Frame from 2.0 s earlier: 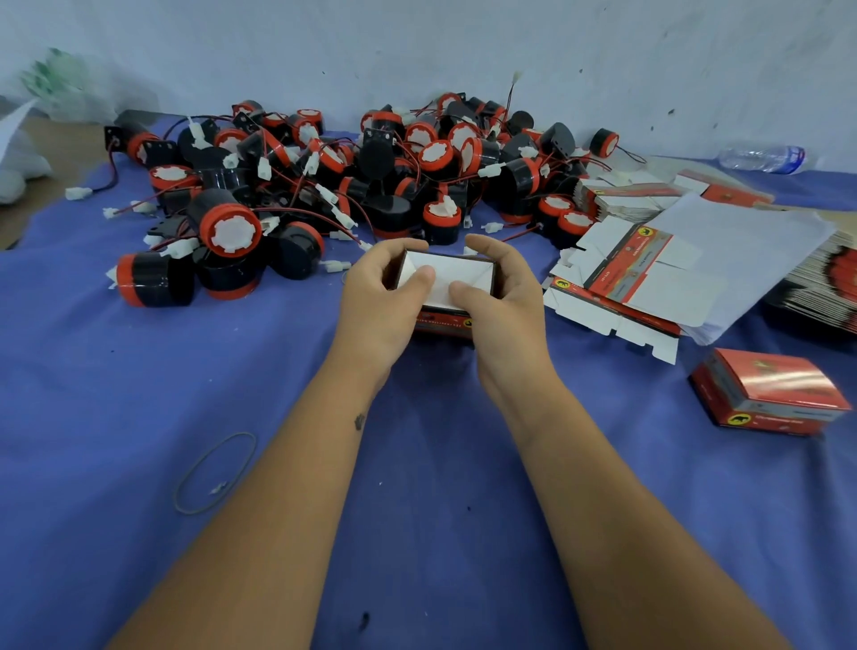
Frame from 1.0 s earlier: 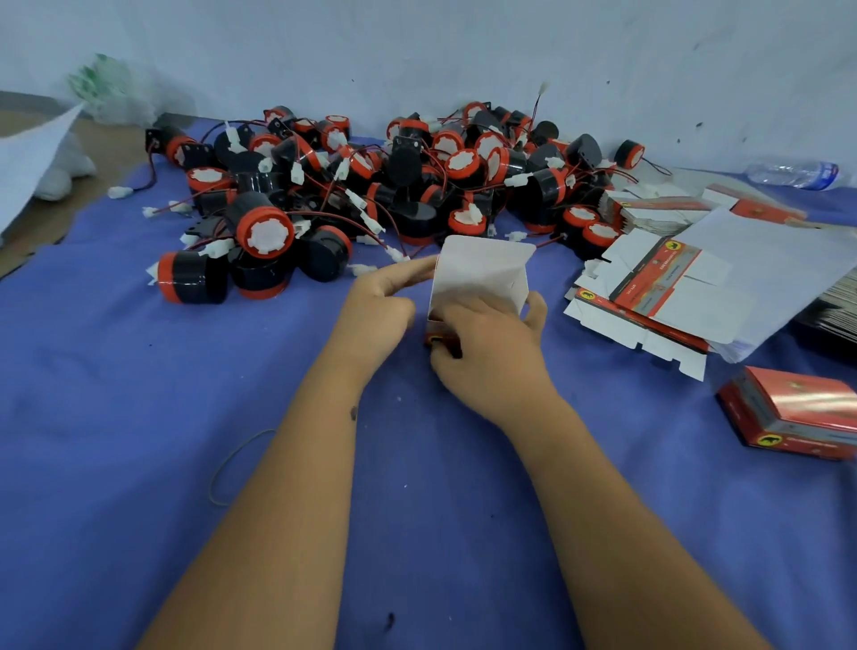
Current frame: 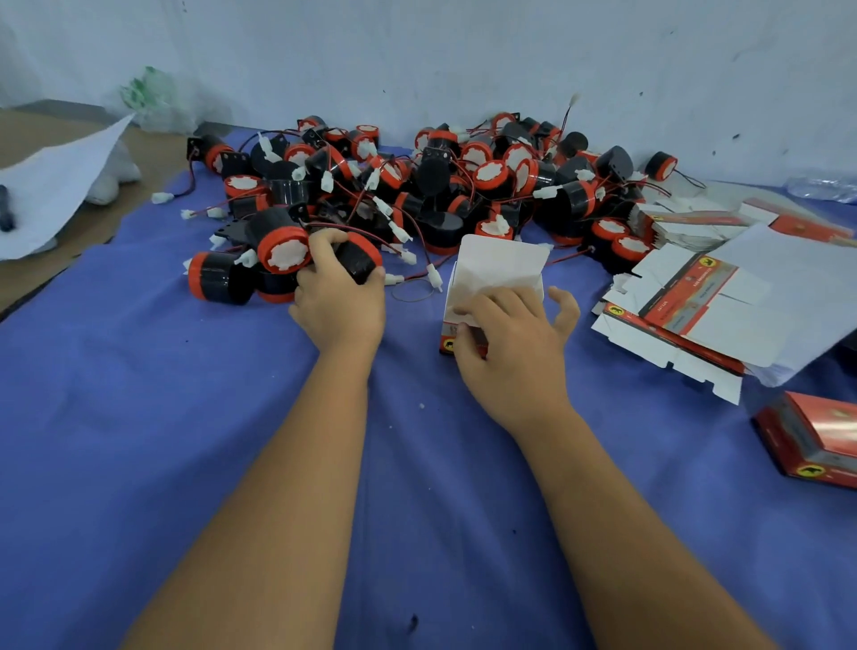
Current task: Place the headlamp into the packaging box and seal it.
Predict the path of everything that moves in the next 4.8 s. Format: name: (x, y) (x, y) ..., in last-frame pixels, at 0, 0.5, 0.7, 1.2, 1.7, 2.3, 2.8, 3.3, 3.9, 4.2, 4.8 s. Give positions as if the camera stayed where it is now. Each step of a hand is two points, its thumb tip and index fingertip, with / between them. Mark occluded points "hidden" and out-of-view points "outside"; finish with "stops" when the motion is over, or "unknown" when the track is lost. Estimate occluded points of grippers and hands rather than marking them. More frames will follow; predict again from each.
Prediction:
black and red wired headlamp: (355, 257) (399, 199) (366, 194) (457, 208) (517, 256) (478, 286) (477, 303) (466, 308) stops
left hand: (377, 270)/(342, 242) (361, 198)/(434, 202) (320, 199)/(415, 201) (397, 194)/(511, 210) (480, 234)/(508, 228) (481, 296)/(477, 248) (472, 287)/(468, 272) (477, 299)/(470, 273) (470, 294)/(457, 271) (481, 300)/(470, 276) (487, 301)/(473, 276)
right hand: (471, 326)/(462, 319) (498, 303)/(529, 239) (495, 300)/(524, 236) (506, 282)/(590, 213) (510, 294)/(543, 247) (487, 309)/(507, 281) (536, 289)/(535, 255) (518, 295)/(506, 267) (508, 294)/(503, 270) (490, 310)/(479, 289) (501, 293)/(478, 301)

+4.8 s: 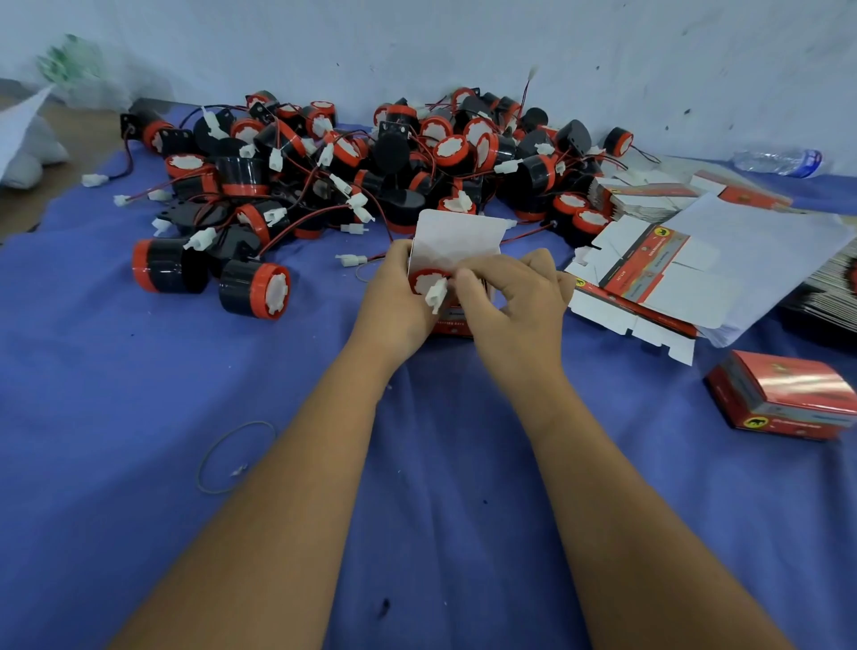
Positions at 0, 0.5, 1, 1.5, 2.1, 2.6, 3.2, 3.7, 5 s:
left hand: (451, 277)/(436, 251) (451, 281)/(438, 253) (451, 279)/(438, 252) (464, 286)/(456, 252) (430, 270)/(424, 243) (445, 253)/(435, 243) (429, 272)/(425, 250) (426, 274)/(424, 236) (427, 275)/(435, 263)
right hand: (463, 266)/(441, 275) (456, 272)/(449, 248) (492, 268)/(478, 253) (499, 279)/(475, 274) (455, 280)/(442, 285) (457, 285)/(458, 305) (489, 274)/(478, 255) (488, 279)/(478, 258) (464, 282)/(491, 242)

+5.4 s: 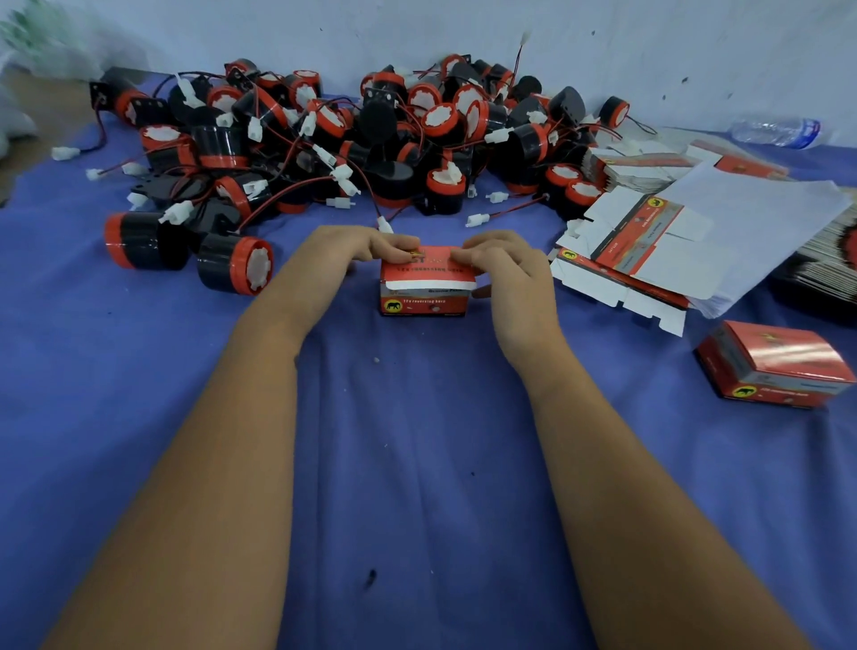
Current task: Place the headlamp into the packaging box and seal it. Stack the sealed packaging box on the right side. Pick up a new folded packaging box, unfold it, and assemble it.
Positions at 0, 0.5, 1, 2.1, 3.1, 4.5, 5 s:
red cardboard packaging box: (426, 281) (422, 276) (416, 284) (419, 262) (528, 307) (712, 356) (712, 356)
red cardboard packaging box: (639, 236) (639, 236) (639, 236) (639, 236) (639, 236) (648, 231) (465, 172)
left hand: (401, 263)/(428, 256) (418, 279)/(425, 242) (403, 266)/(422, 236) (409, 261)/(422, 250) (417, 277)/(450, 272) (427, 281)/(454, 280) (397, 229)/(424, 226)
right hand: (473, 258)/(456, 266) (428, 277)/(429, 241) (427, 262)/(427, 235) (453, 291)/(445, 288) (512, 290)/(495, 279) (546, 270)/(559, 266) (452, 246)/(458, 181)

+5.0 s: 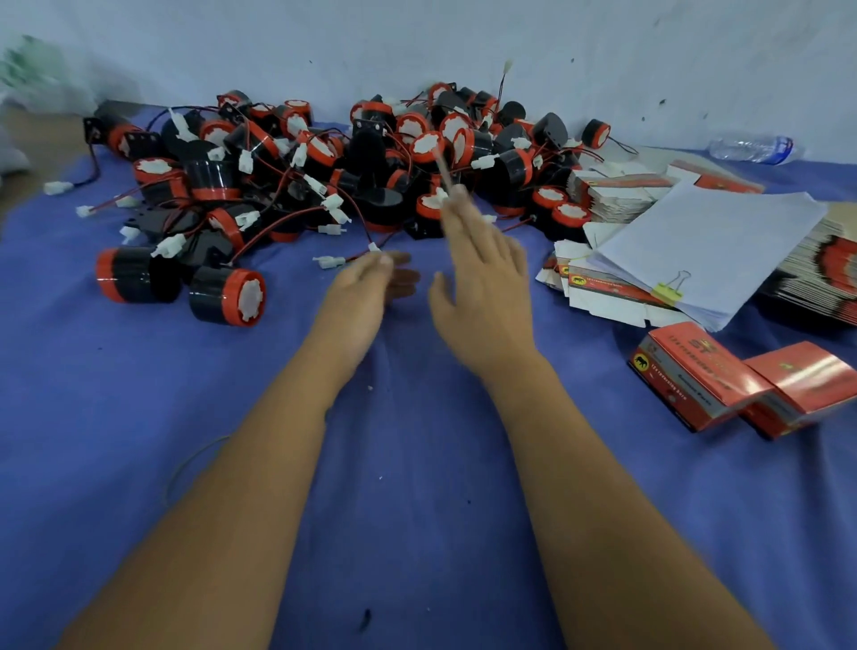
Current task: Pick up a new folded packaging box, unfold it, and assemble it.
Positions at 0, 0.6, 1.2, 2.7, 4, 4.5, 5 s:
red cardboard packaging box: (451, 201) (427, 217) (380, 233) (399, 235) (359, 228) (401, 232) (407, 269)
left hand: (387, 257)/(413, 253) (441, 279)/(427, 239) (420, 285)/(345, 172) (429, 274)/(372, 181) (409, 252)/(310, 202) (393, 247)/(338, 170) (392, 237)/(385, 203)
right hand: (441, 273)/(445, 210) (423, 239)/(404, 230) (400, 271)/(391, 257) (440, 278)/(425, 278) (401, 256)/(395, 240) (440, 262)/(429, 272) (429, 259)/(436, 200)

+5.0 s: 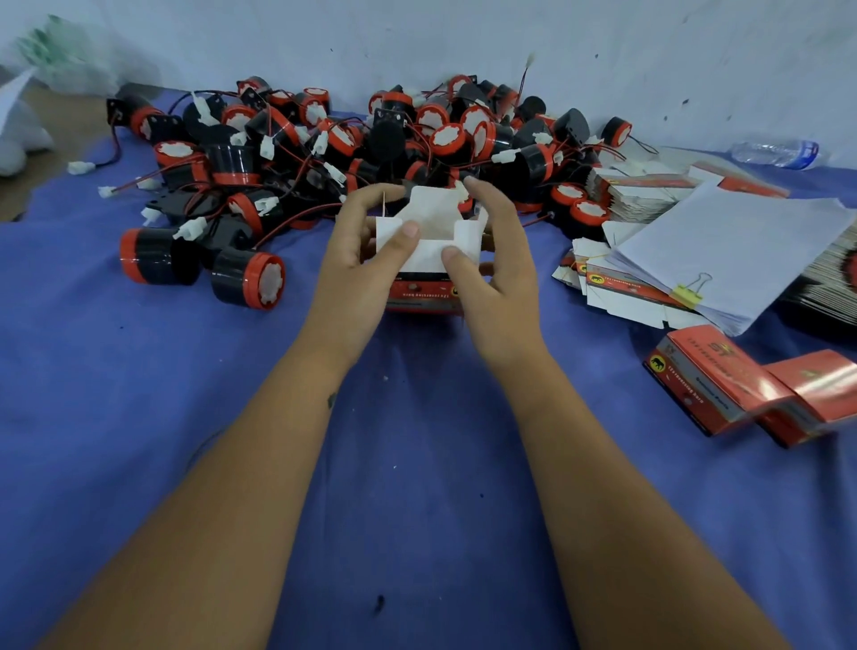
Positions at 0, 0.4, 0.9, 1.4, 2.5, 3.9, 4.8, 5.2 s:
red cardboard packaging box: (428, 260) (430, 265) (429, 269) (434, 269) (424, 277) (415, 259) (455, 260) (438, 261)
left hand: (415, 227)/(410, 192) (417, 240)/(416, 202) (391, 220)/(409, 184) (395, 224)/(419, 207) (403, 258)/(408, 218) (437, 281)/(390, 195) (276, 248)/(272, 217) (279, 255)/(294, 232)
right hand: (451, 250)/(460, 192) (463, 254)/(464, 198) (449, 252)/(445, 212) (454, 261)/(446, 210) (433, 264)/(438, 228) (443, 267)/(460, 192) (430, 285)/(423, 277) (430, 277)/(422, 259)

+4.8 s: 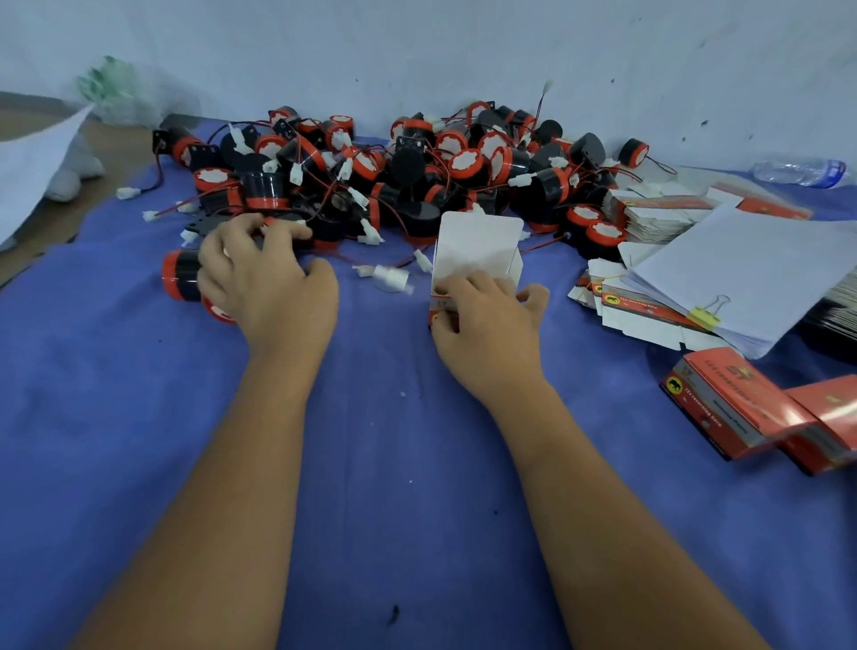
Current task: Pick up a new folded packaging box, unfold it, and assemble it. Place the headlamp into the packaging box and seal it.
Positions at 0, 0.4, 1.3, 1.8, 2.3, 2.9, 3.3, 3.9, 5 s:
red cardboard packaging box: (471, 281) (455, 282) (438, 303) (438, 303) (456, 308) (450, 302) (449, 296) (441, 290) (449, 292)
black and red wired headlamp: (228, 303) (276, 284) (368, 280) (380, 292) (477, 243) (454, 276) (444, 280) (435, 281) (441, 287)
left hand: (302, 269)/(300, 239) (305, 274)/(319, 253) (391, 253)/(382, 243) (361, 221)/(420, 261) (442, 301)/(422, 226) (449, 314)/(423, 234) (448, 310)/(458, 250) (432, 300)/(448, 251) (447, 317)/(461, 261)
right hand: (447, 304)/(440, 296) (446, 297)/(440, 280) (495, 277)/(474, 258) (380, 317)/(397, 248) (470, 258)/(494, 242) (444, 298)/(468, 268) (450, 290)/(461, 266) (475, 277)/(467, 269) (482, 298)/(466, 279)

